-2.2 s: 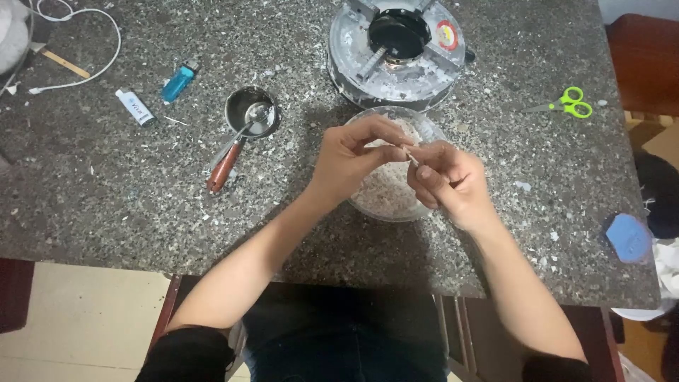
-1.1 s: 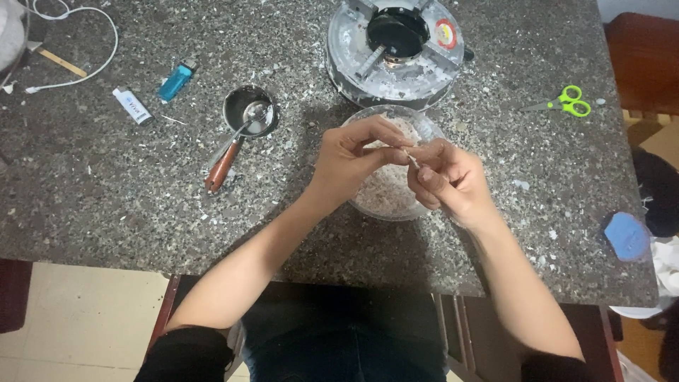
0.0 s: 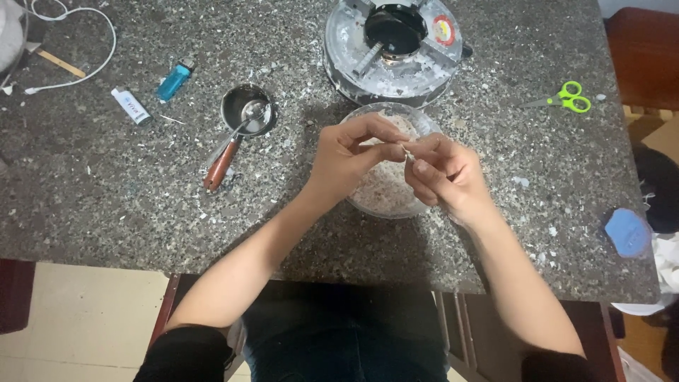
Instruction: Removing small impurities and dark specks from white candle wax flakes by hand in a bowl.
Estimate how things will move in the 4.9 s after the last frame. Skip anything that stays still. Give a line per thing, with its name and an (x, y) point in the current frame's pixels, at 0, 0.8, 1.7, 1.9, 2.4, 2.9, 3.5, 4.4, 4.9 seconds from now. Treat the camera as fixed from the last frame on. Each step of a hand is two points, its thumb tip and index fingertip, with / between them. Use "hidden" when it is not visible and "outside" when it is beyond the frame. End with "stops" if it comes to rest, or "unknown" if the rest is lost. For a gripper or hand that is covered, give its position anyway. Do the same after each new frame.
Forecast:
small wax-coated sliver: (408, 154) (413, 133) (417, 131) (417, 130) (417, 131) (428, 129) (440, 137) (408, 139) (405, 141)
left hand: (404, 146)/(403, 139) (361, 137)/(353, 136) (366, 132)/(350, 130) (365, 142)/(358, 144) (366, 142)/(366, 143) (373, 113)/(383, 110) (382, 99)/(376, 109) (403, 144)/(388, 119) (397, 139)/(383, 119)
right hand: (416, 164)/(406, 150) (419, 140)/(411, 132) (422, 139)/(417, 126) (421, 140)/(422, 138) (421, 141)/(420, 131) (432, 135)/(429, 125) (444, 143)/(439, 130) (416, 148)/(405, 131) (410, 147)/(403, 135)

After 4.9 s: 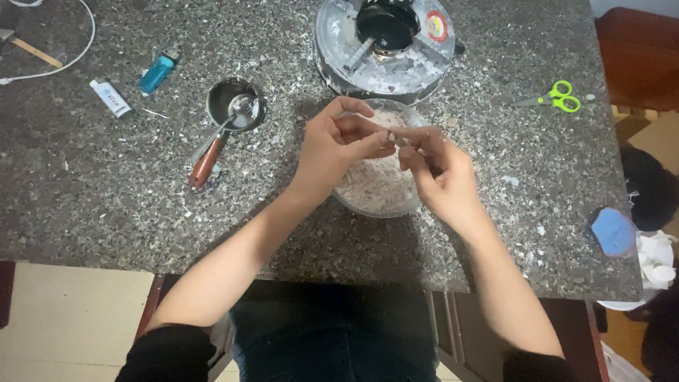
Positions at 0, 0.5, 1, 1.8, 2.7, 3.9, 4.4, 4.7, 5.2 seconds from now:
small wax-coated sliver: (397, 140) (410, 127) (425, 124) (397, 141) stops
left hand: (388, 139)/(374, 117) (380, 131)/(385, 119) (376, 177)/(371, 146) (385, 137)/(387, 124) (392, 142)/(390, 136) (389, 137)/(393, 135) (392, 140)/(393, 139) (398, 145)/(393, 136) (394, 140)/(392, 134)
right hand: (402, 147)/(394, 134) (414, 142)/(406, 126) (430, 134)/(424, 113) (398, 154)/(395, 130) (404, 152)/(397, 130) stops

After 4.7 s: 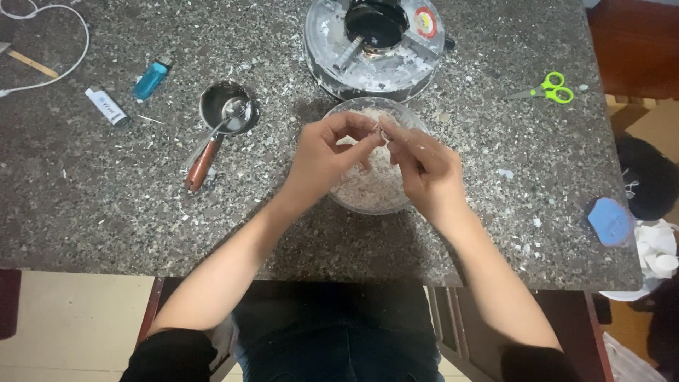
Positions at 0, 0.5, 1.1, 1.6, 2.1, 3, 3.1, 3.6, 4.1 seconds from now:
left hand: (386, 140)/(381, 131) (382, 136)/(380, 130) (374, 133)/(375, 126) (373, 135)/(375, 128) (372, 135)/(374, 129) (381, 139)/(381, 127) stops

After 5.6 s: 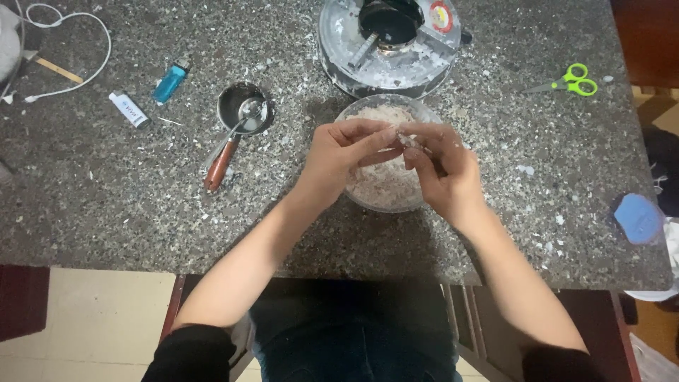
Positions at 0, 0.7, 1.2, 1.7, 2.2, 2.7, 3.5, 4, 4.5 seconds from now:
small wax-coated sliver: (408, 141) (403, 143) (407, 142) (406, 143) (405, 142) (405, 143) (408, 143) (407, 144) (450, 114)
left hand: (395, 134)/(397, 129) (391, 134)/(398, 128) (394, 138)/(398, 131) (396, 141)/(399, 134) (395, 138)/(400, 130) (394, 139)/(397, 131) (398, 144)/(400, 135) (399, 144)/(399, 136) (370, 118)/(367, 104)
right hand: (408, 145)/(404, 126) (406, 147)/(399, 129) (410, 148)/(403, 132) (410, 151)/(403, 133) (409, 147)/(401, 130) (407, 150)/(401, 133) (412, 147)/(403, 134) (415, 148)/(405, 137) (458, 122)/(453, 110)

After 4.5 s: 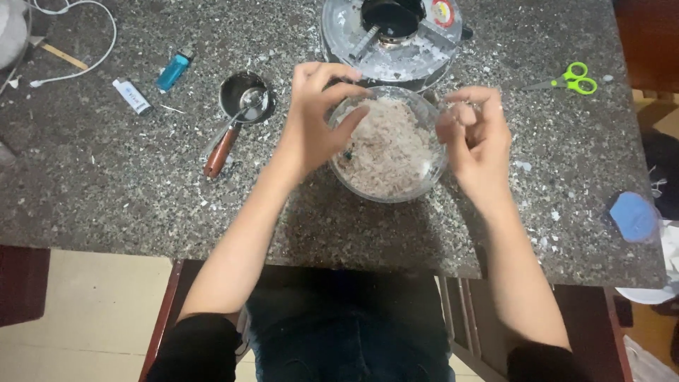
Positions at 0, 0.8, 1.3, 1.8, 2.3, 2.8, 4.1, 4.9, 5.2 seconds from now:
small wax-coated sliver: (448, 105) (488, 90) (488, 89) (468, 93) (452, 103) (455, 102) (414, 124) (413, 120) (409, 125)
left hand: (369, 109)/(367, 95) (428, 126)/(423, 127) (424, 139)/(414, 128) (404, 126)/(383, 128) (338, 123)/(346, 106) (347, 128)/(345, 131) (401, 114)/(407, 112) (399, 114)/(405, 111) (402, 123)/(405, 118)
right hand: (455, 114)/(451, 102) (488, 102)/(490, 78) (489, 101)/(489, 79) (474, 102)/(466, 89) (457, 111)/(455, 102) (459, 112)/(458, 98) (421, 137)/(415, 116) (421, 130)/(415, 110) (414, 138)/(409, 116)

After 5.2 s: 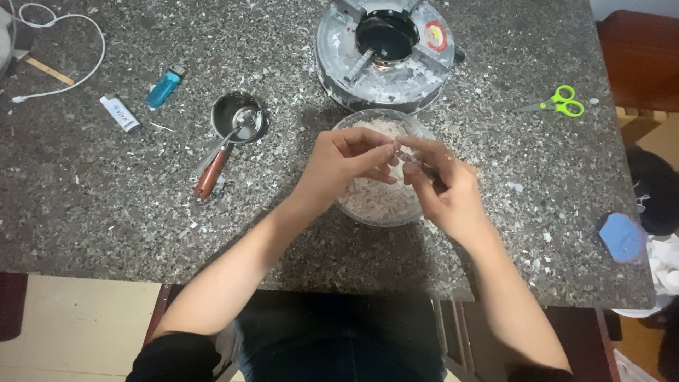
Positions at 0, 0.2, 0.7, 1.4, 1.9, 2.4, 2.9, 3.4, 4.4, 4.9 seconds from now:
small wax-coated sliver: (403, 154) (404, 154) (405, 156) (404, 157) (404, 160) (418, 149) (418, 146) (400, 155) stops
left hand: (396, 152)/(399, 146) (397, 156)/(399, 149) (398, 154)/(401, 149) (398, 157)/(400, 151) (400, 160)/(402, 154) (382, 144)/(374, 145) (369, 171)/(360, 158) (388, 149)/(390, 138) (396, 157)/(389, 137) (390, 156)/(388, 127)
right hand: (407, 165)/(402, 143) (407, 163)/(400, 145) (409, 164)/(399, 148) (408, 167)/(401, 151) (406, 167)/(401, 153) (423, 153)/(412, 135) (425, 155)/(417, 128) (409, 167)/(401, 141) (401, 165)/(393, 144) (402, 164)/(393, 142)

